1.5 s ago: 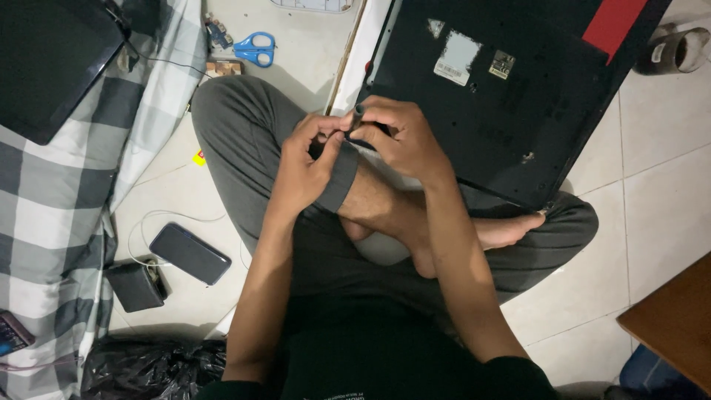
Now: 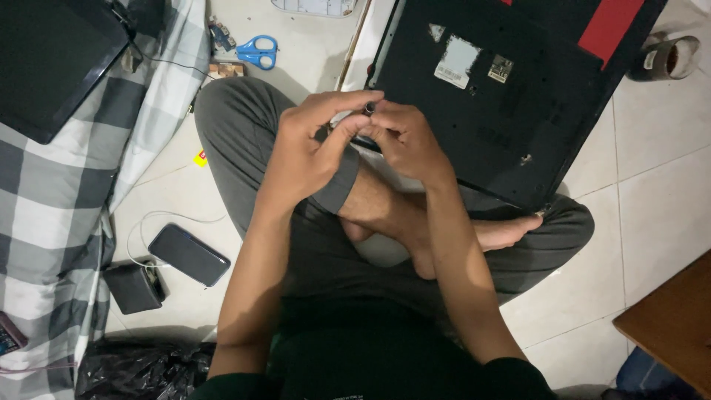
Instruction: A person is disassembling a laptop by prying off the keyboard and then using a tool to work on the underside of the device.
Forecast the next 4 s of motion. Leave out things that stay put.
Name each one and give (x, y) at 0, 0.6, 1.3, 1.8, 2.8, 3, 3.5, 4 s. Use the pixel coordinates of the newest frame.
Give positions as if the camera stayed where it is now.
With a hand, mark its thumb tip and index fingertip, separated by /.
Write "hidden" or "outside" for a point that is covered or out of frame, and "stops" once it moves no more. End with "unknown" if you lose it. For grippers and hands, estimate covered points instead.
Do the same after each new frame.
black precision screwdriver: (369, 111) (362, 110) (376, 108) (407, 122) (411, 129) stops
left hand: (367, 116)/(378, 88) (364, 114)/(379, 94) (349, 105)/(360, 78) (331, 128)/(343, 118) (348, 139)/(350, 124) stops
right hand: (366, 123)/(357, 132) (360, 122)/(359, 136) (360, 123)/(364, 122) (388, 127)/(392, 118) (394, 131)/(401, 121) (393, 131)/(399, 122) (390, 132)/(396, 121) (387, 133)/(393, 121)

